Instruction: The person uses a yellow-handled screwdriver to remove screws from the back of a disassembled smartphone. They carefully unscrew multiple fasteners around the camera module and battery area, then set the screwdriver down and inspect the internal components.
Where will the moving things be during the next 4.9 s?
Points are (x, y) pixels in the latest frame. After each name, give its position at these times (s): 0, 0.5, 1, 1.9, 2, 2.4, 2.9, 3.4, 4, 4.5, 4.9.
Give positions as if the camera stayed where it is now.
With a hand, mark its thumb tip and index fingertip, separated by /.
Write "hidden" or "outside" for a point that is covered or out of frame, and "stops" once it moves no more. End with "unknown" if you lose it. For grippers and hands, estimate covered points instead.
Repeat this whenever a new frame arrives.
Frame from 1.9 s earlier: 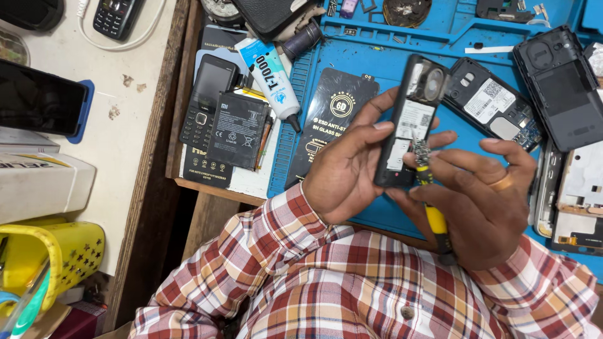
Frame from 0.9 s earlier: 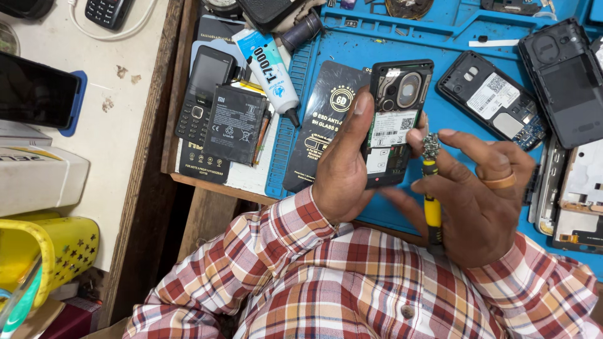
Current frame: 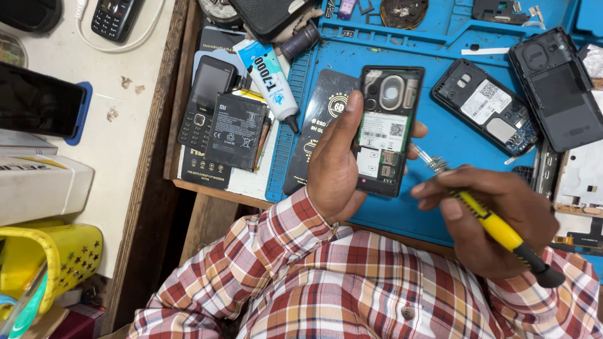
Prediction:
opened black phone with green circuit board: (385, 131) (388, 129) (410, 149) (442, 158) (433, 156) (409, 145) (394, 136) (381, 123) (374, 118) (350, 106) (365, 111)
yellow-handled screwdriver: (490, 220) (494, 225) (534, 229) (519, 170) (509, 167) (497, 159) (489, 160) (503, 158) (485, 222) (454, 197) (425, 182)
black U-shaped plastic phone frame: (378, 186) (385, 179) (394, 187) (414, 193) (407, 195) (389, 196) (381, 189) (382, 177) (382, 167) (364, 155) (385, 169)
left hand: (348, 97)/(406, 105) (367, 114)/(400, 110) (397, 147)/(421, 139) (431, 158)/(444, 147) (426, 152)/(441, 144) (393, 119)/(423, 124) (372, 99)/(411, 110) (360, 91)/(398, 117) (340, 84)/(391, 75) (319, 75)/(362, 55) (354, 100)/(384, 83)
right hand: (448, 194)/(448, 174) (455, 192)/(444, 172) (493, 210)/(464, 182) (479, 162)/(453, 180) (473, 161)/(448, 180) (463, 154)/(435, 177) (465, 155)/(432, 175) (489, 150)/(443, 171) (440, 183)/(432, 170) (436, 175)/(439, 153) (407, 206)/(420, 150)

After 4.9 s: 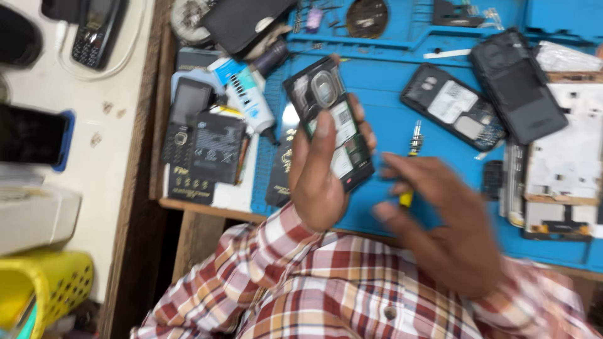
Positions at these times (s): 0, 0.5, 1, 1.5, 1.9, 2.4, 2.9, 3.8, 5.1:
opened black phone with green circuit board: (332, 122) (348, 145) (375, 135) (398, 153) (388, 148) (368, 138) (363, 145) (362, 147) (337, 127)
black U-shaped plastic phone frame: (356, 176) (374, 181) (382, 180) (390, 179) (397, 179) (381, 186) (369, 197) (369, 202) (432, 155)
left hand: (317, 114)/(349, 95) (368, 167)/(347, 93) (385, 169)/(371, 96) (400, 187)/(394, 118) (375, 176)/(395, 115) (340, 114)/(395, 108) (331, 110)/(394, 116) (334, 119)/(389, 115) (286, 93)/(371, 85)
right hand: (380, 210)/(386, 155) (367, 213)/(385, 165) (374, 207)/(391, 145) (372, 204)/(400, 159) (376, 208)/(403, 160) (385, 209)/(398, 153) (363, 217)/(371, 190) (359, 225)/(376, 194) (422, 161)/(442, 162)

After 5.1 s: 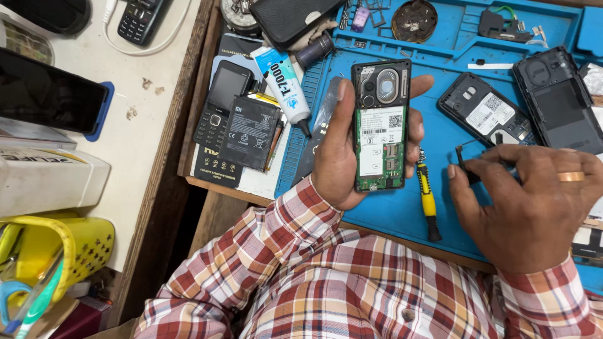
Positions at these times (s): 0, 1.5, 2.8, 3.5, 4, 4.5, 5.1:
opened black phone with green circuit board: (381, 126) (447, 174) (395, 145) (394, 135) (395, 127) (403, 142) (398, 151)
yellow-handled screwdriver: (427, 196) (427, 196) (427, 196) (427, 196) (427, 196) (430, 193) (476, 207)
black U-shaped plastic phone frame: (469, 166) (480, 158) stops
left hand: (335, 86)/(421, 88) (443, 180)/(467, 161) (366, 91)/(440, 124) (358, 87)/(433, 109) (357, 82)/(430, 102) (375, 103)/(426, 111) (383, 151)/(379, 92)
right hand: (458, 171)/(478, 174) (441, 188)/(489, 172) (414, 202)/(433, 185) (408, 208)/(423, 189) (406, 206)/(420, 191) (422, 193)/(436, 182) (484, 237)/(478, 219)

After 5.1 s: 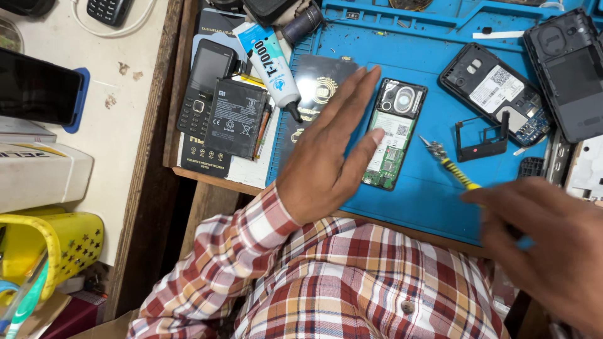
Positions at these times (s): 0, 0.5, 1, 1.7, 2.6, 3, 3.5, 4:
opened black phone with green circuit board: (393, 135) (409, 138) stops
yellow-handled screwdriver: (476, 191) (526, 170) (474, 128) (458, 138) (417, 158) (451, 153) hidden hidden
left hand: (376, 137)/(370, 71) (380, 192)/(379, 107) (380, 197)/(369, 109) (391, 201)/(385, 112) (399, 211)/(395, 137) (398, 204)/(393, 131) (376, 148)/(372, 107) (375, 143)/(371, 101)
right hand: (484, 222)/(478, 203) (557, 199)/(566, 187) (499, 132)/(522, 97) (482, 127)/(502, 96) (397, 165)/(445, 146) (421, 162)/(488, 153) (391, 162)/(435, 163) (380, 158)/(419, 163)

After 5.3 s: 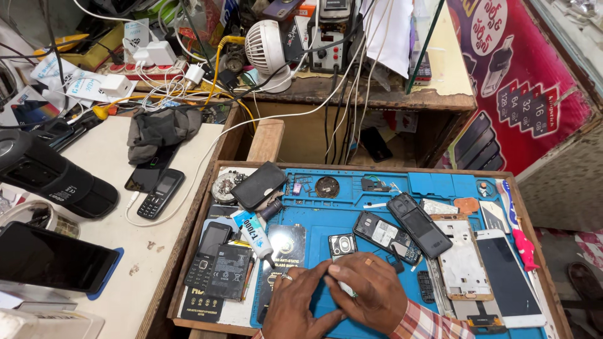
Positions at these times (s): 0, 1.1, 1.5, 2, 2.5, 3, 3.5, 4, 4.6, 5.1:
left hand: (343, 316)/(325, 259) (345, 307)/(326, 249) (344, 310)/(325, 250) (344, 291)/(318, 232) (289, 202)/(275, 170) (266, 208)/(250, 179) (304, 275)/(291, 249) (309, 273)/(296, 251) (343, 315)/(329, 304) (339, 312)/(328, 293)
right hand: (329, 284)/(336, 262) (331, 272)/(341, 240) (332, 275)/(342, 243) (333, 267)/(340, 241) (335, 264)/(338, 237) (348, 257)/(356, 239) (333, 275)/(339, 242) (336, 273)/(347, 235) (337, 266)/(350, 227) (336, 269)/(352, 234)

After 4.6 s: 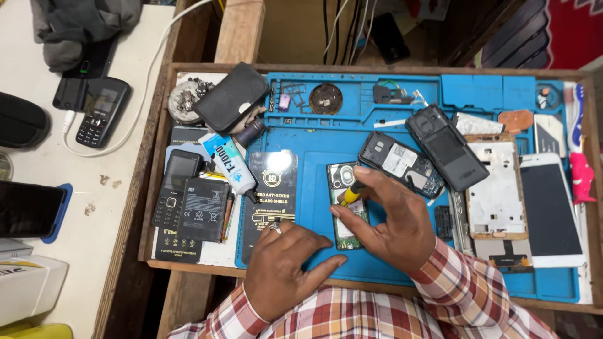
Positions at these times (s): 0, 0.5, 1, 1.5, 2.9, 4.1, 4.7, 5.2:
left hand: (342, 262)/(326, 249) (338, 256)/(325, 235) (343, 259)/(327, 233) (343, 256)/(325, 231) (343, 257)/(308, 187) stops
right hand: (338, 210)/(360, 166) (337, 214)/(362, 177) (334, 219)/(350, 190) (343, 214)/(358, 172) (345, 212)/(358, 169) (340, 219)/(350, 184) (340, 210)/(367, 165) (340, 207)/(366, 158)

